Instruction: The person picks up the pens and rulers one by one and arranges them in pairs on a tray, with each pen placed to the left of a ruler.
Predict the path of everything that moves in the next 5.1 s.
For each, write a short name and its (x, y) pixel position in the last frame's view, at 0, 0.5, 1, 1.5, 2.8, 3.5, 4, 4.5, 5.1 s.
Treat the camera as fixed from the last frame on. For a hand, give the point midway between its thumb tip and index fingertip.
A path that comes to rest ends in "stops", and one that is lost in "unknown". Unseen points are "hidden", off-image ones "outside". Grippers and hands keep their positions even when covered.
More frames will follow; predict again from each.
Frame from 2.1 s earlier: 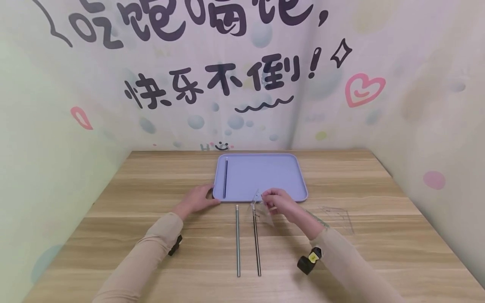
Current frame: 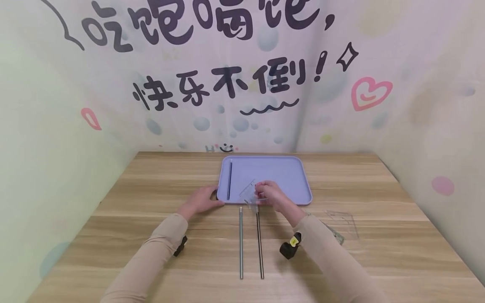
small clear triangle ruler: (250, 194) (248, 190) (248, 188) (248, 186) (245, 183) (244, 181) stops
right hand: (254, 187) (252, 185) (253, 182) (253, 180) (251, 176) stops

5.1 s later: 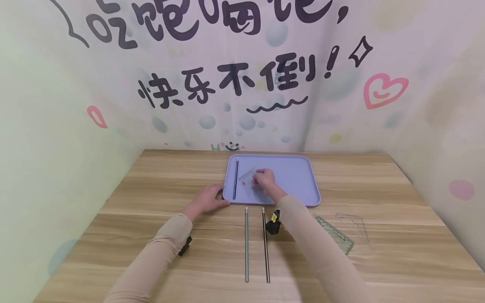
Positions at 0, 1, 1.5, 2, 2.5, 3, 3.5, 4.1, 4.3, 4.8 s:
right hand: (255, 174) (264, 171) (264, 167) (261, 168) (256, 172) (246, 182) (244, 198) (247, 208) (249, 213) (247, 222)

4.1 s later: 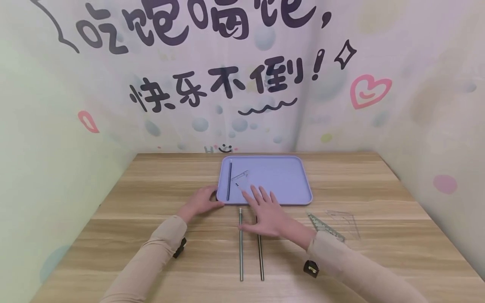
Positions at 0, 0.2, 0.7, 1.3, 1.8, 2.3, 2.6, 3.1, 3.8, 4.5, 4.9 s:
right hand: (240, 208) (241, 213) (240, 222) (241, 228) (240, 235) (237, 244) (238, 250) (241, 256) (245, 258) (244, 257) (241, 256)

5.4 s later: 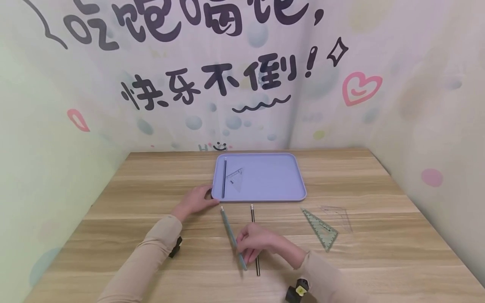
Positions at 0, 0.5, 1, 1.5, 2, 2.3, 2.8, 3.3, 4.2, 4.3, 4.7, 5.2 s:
gray-blue pencil: (233, 238) (237, 233) (241, 224) (245, 215) (250, 206) (252, 200) (255, 194) (256, 189) (252, 185) (252, 184) (250, 181) (249, 179)
right hand: (237, 249) (241, 245) (245, 234) (248, 226) (252, 216) (254, 210) (256, 205) (256, 199) (252, 193) (252, 192) (251, 189) (249, 185)

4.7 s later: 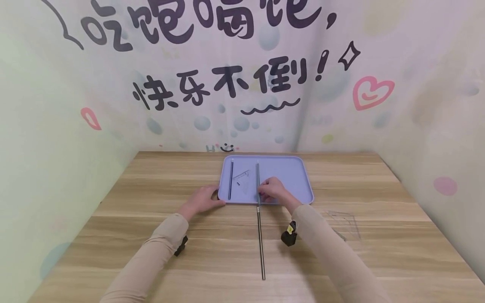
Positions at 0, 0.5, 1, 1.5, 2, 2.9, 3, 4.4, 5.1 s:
right hand: (258, 191) (256, 188) (255, 188) (254, 189) (254, 190) (254, 189) (254, 187) (251, 195) (250, 201)

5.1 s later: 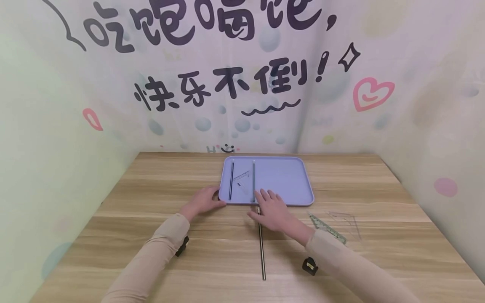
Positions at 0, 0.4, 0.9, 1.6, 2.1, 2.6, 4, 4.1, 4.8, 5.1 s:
right hand: (250, 202) (253, 209) (262, 216) (270, 224) (277, 227) (288, 229) (324, 229) (325, 230) (329, 237) (328, 235)

